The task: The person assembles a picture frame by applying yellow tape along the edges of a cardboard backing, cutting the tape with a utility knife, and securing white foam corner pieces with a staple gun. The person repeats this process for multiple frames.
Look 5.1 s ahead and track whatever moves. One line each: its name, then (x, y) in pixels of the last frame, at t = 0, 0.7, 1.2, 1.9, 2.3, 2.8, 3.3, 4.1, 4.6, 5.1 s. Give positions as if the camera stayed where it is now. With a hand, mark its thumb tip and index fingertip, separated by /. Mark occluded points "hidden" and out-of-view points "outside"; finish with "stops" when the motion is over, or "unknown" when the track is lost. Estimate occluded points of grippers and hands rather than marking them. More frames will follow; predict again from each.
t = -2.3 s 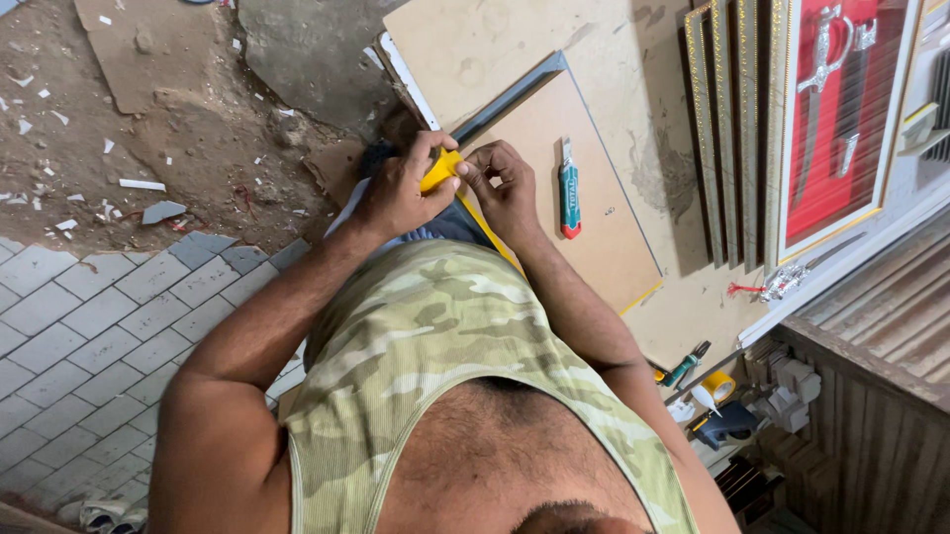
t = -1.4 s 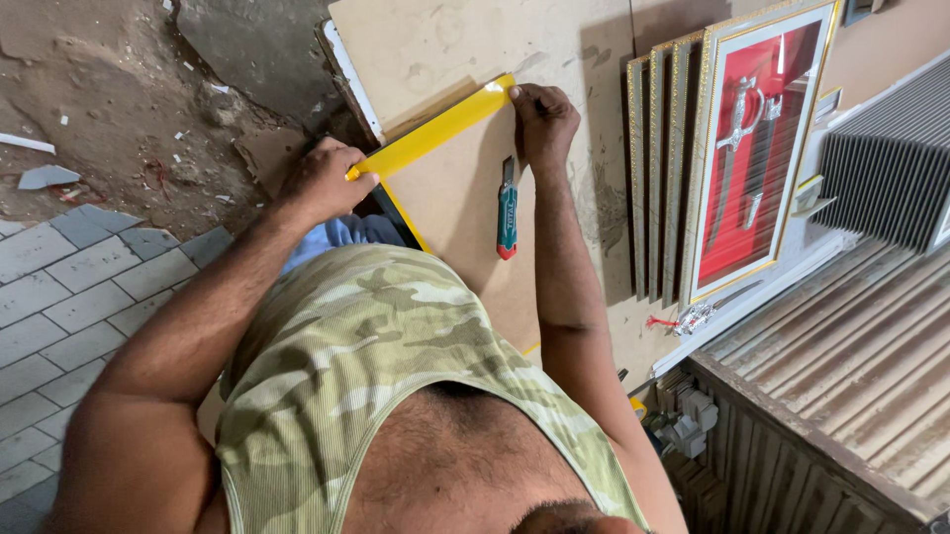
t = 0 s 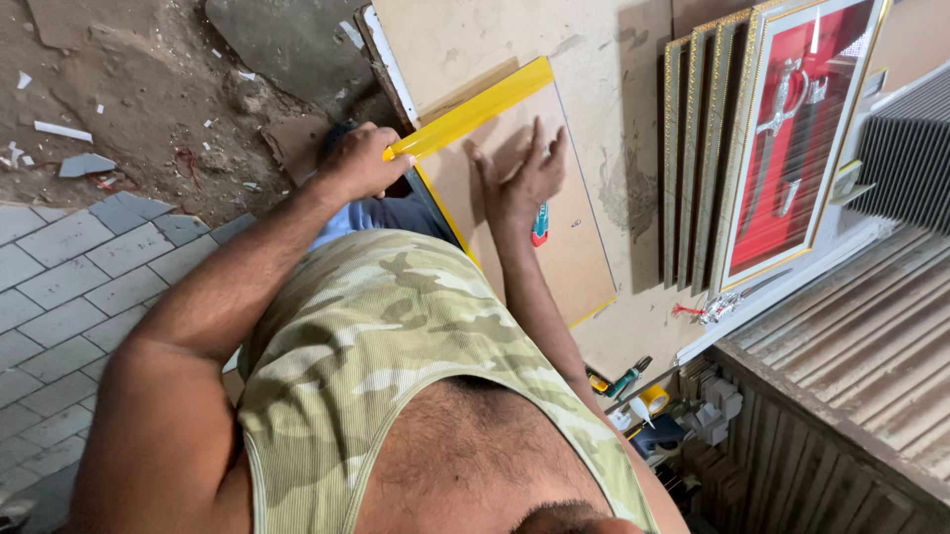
picture frame with cardboard backing: (512, 208) (512, 208) (512, 208) (512, 208) (512, 208) (512, 208) (512, 208) (594, 240) (618, 235) (618, 235)
yellow tape roll: (389, 153) (385, 151) (392, 150) (375, 134) (393, 153) (391, 161) (400, 132) (501, 120) (611, 249) (605, 152)
teal and red utility knife: (540, 223) (437, 186) (430, 187) (512, 199) (529, 223) stops
left hand: (412, 157)/(395, 151) (407, 156)/(396, 145) (411, 156)/(401, 136) (403, 151)/(383, 117) (428, 184)/(417, 157) (423, 180)/(402, 157) (432, 149)/(407, 121) (519, 133)/(516, 115) (610, 265)/(617, 249) (599, 186)/(604, 153)
right hand: (471, 152)/(545, 121) (436, 197)/(445, 188) (428, 198)/(439, 192) (501, 190)/(510, 173) (440, 178)/(428, 158) (516, 125)/(510, 110) (435, 161)/(445, 152) (541, 222)/(582, 200) (616, 265)/(619, 261) (622, 299)/(616, 300)

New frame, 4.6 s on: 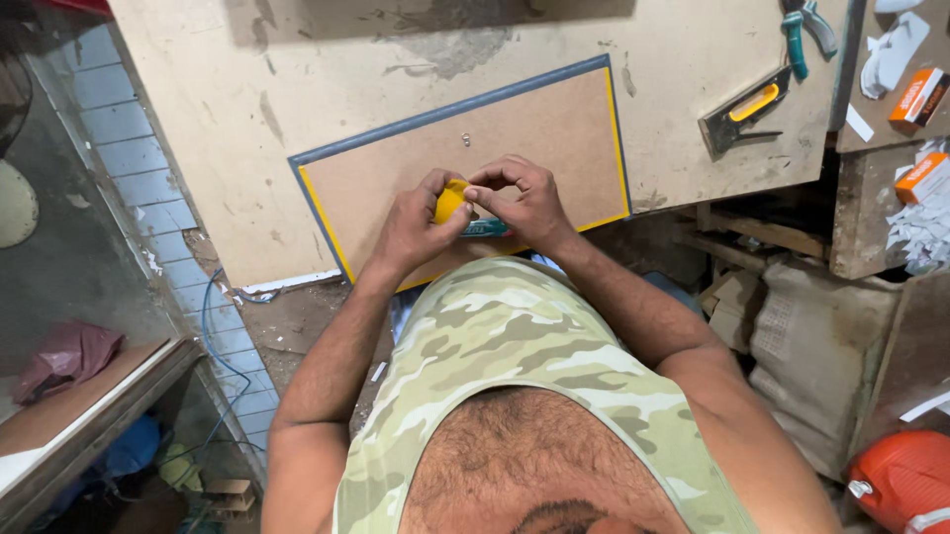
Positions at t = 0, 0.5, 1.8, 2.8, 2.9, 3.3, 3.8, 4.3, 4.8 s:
picture frame with cardboard backing: (463, 171) (463, 171) (463, 171) (463, 171) (430, 184) (437, 185) (452, 173) stops
yellow tape roll: (451, 202) (371, 177) (345, 141) (353, 143) (355, 140) (231, 156) (249, 168) (258, 165) (276, 162)
left hand: (469, 206)/(460, 185) (400, 188)/(378, 170) (350, 158)/(337, 150) (359, 153)/(347, 149) (369, 152)/(353, 147) (271, 173)/(267, 163) (286, 183)/(283, 173) (287, 183)/(287, 170) (302, 183)/(294, 166)
right hand: (474, 194)/(474, 183) (593, 101)/(596, 107) (577, 77)/(581, 84) (502, 139)/(563, 72) (505, 137)/(566, 74) (530, 127)/(585, 71) (524, 124)/(578, 75) (512, 121)/(571, 73) (292, 251)/(305, 165)

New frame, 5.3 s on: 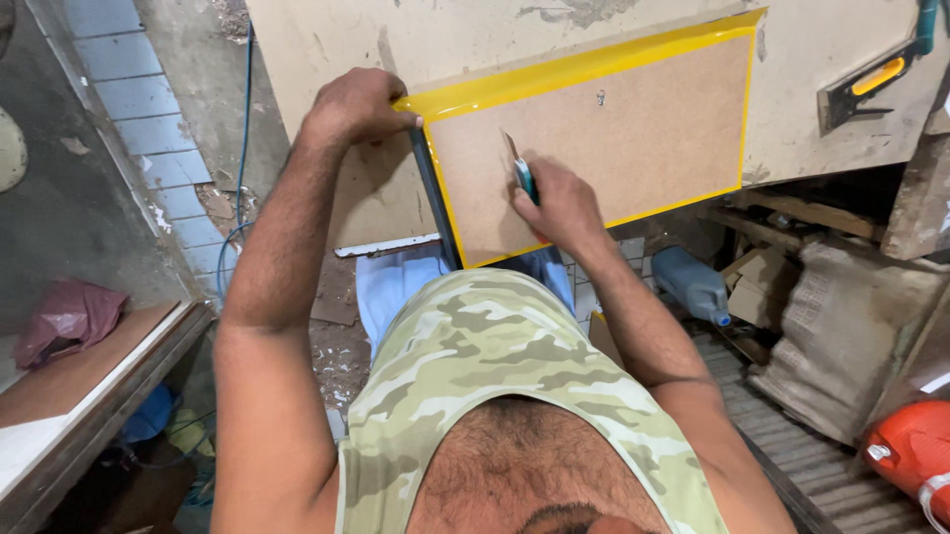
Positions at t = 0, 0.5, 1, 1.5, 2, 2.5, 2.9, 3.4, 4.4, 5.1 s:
picture frame with cardboard backing: (586, 141) (586, 141) (586, 141) (586, 141) (586, 141) (586, 141) (586, 141) (580, 114) (519, 131) (667, 127)
yellow tape roll: (401, 105) (398, 106) (333, 91) (316, 69) stops
teal and red utility knife: (524, 177) (440, 172) (485, 188) (475, 177) stops
left hand: (416, 125)/(397, 107) (414, 122)/(404, 107) (370, 94)/(367, 85) (417, 105)/(413, 79) (433, 103)/(412, 82) (441, 101)/(423, 91) (425, 100)/(410, 79) (422, 139)/(388, 115) (539, 190)/(556, 154) (770, 87)/(790, 59)
right hand: (516, 193)/(524, 176) (435, 178)/(452, 172) (477, 197)/(504, 190) (448, 155)/(447, 102) (604, 67)/(608, 43) (657, 48)/(662, 36) (442, 96)/(426, 70) (833, 10)/outside outside outside

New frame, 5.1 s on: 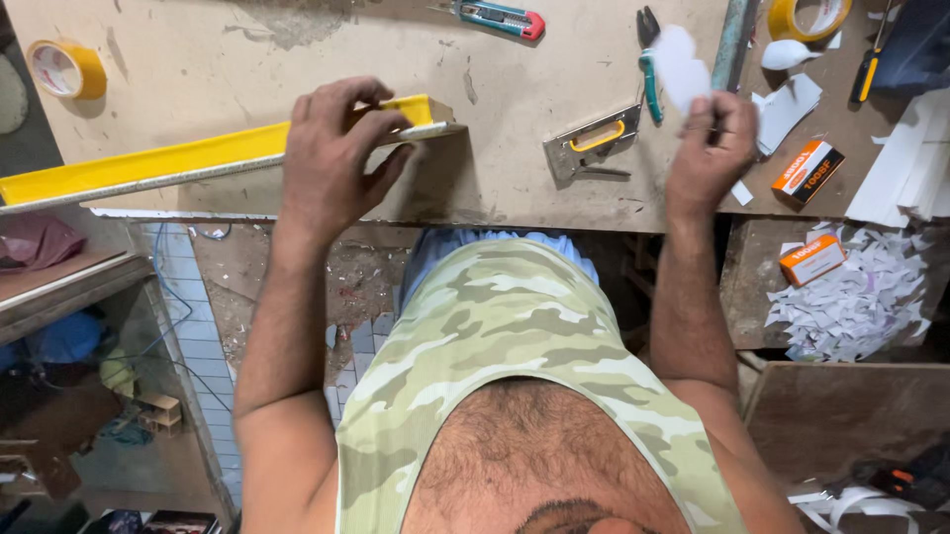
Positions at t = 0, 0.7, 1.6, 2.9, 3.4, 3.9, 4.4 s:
picture frame with cardboard backing: (230, 160) (276, 126) (266, 138) (307, 169) stops
metal staple gun with yellow grip: (592, 145) (592, 145) (592, 145) (592, 145) (564, 146) (481, 163) (485, 163)
white corner piece: (680, 67) (470, 73) (491, 114) (470, 146) (480, 146) stops
left hand: (405, 147)/(395, 123) (454, 82)/(443, 41) (474, 137)/(472, 100) (476, 176)/(471, 149) (479, 168)/(468, 150) (478, 167)/(471, 149) (481, 171)/(471, 138)
right hand: (697, 100)/(702, 103) (496, 89)/(507, 79) (477, 135)/(502, 104) (496, 168)/(481, 159) (579, 189)/(592, 159) (495, 181)/(515, 175) (489, 178)/(515, 177)

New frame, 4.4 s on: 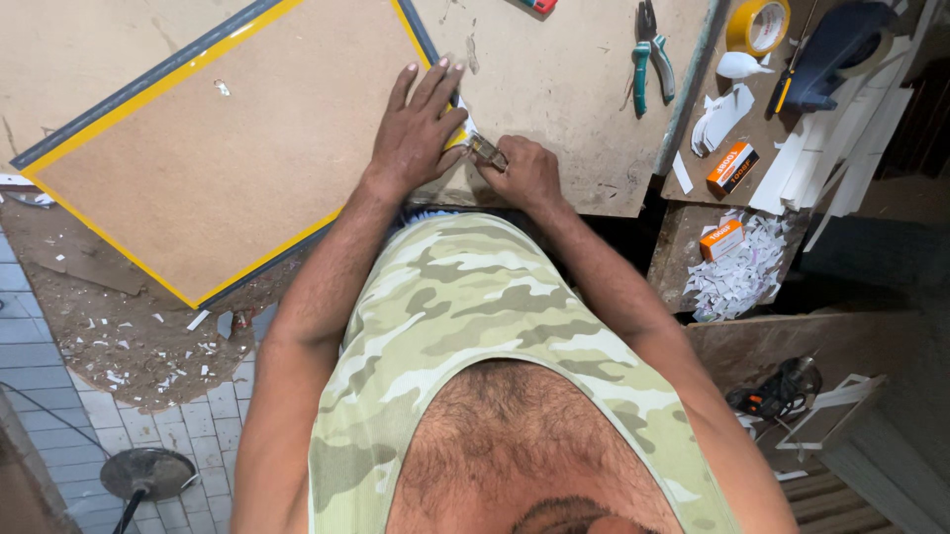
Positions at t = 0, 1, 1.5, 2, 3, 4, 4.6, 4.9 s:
picture frame with cardboard backing: (245, 136) (202, 249) hidden hidden outside (247, 505) (271, 193) (274, 201)
metal staple gun with yellow grip: (488, 151) (534, 146) stops
white corner piece: (466, 128) hidden hidden hidden hidden (320, 271) hidden hidden
white corner piece: hidden hidden hidden hidden (392, 147) (455, 474) (449, 199) (456, 186)
left hand: (465, 151)/(458, 111) (123, 460)/(69, 434) unknown
right hand: (474, 161)/(502, 162) (426, 138)/(402, 100) (670, 118)/(729, 81) (732, 131)/(732, 132) (455, 116)/(503, 66) (472, 453)/(479, 413) (471, 197)/(461, 195) (475, 200)/(457, 190)

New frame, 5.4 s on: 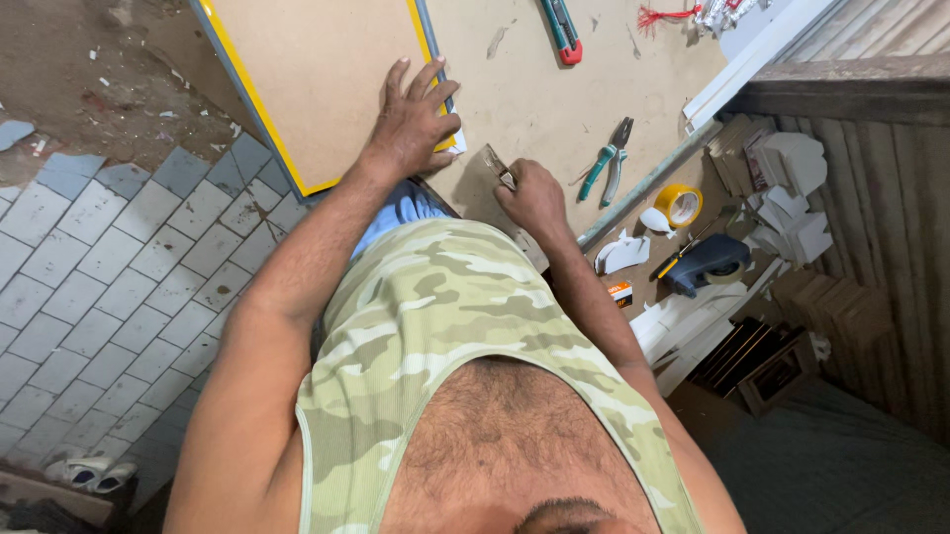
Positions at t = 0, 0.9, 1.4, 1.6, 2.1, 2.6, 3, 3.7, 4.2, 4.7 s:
picture frame with cardboard backing: (319, 67) outside outside outside outside outside (704, 11) (762, 103) (594, 25) (451, 83)
metal staple gun with yellow grip: (500, 169) (535, 159) (585, 160) stops
white corner piece: hidden hidden hidden hidden hidden (694, 239) (641, 99) (650, 95) (647, 139) (578, 198)
left hand: (449, 158)/(447, 134) (341, 71)/(276, 17) (308, 33)/(269, 27) (375, 16)/(340, 11) outside (554, 139)/(568, 103) (627, 94)/(649, 54) (648, 97)/(670, 85) (632, 149)/(652, 123) (384, 85)/(415, 14)
right hand: (496, 184)/(512, 174) (508, 171)/(542, 158) (474, 148)/(470, 99) (515, 131)/(533, 82) (644, 235)/(659, 230) (705, 242)/(705, 247) (642, 139)/(659, 137) (622, 116)/(642, 118) (619, 141)/(651, 137) (567, 207)/(595, 205)

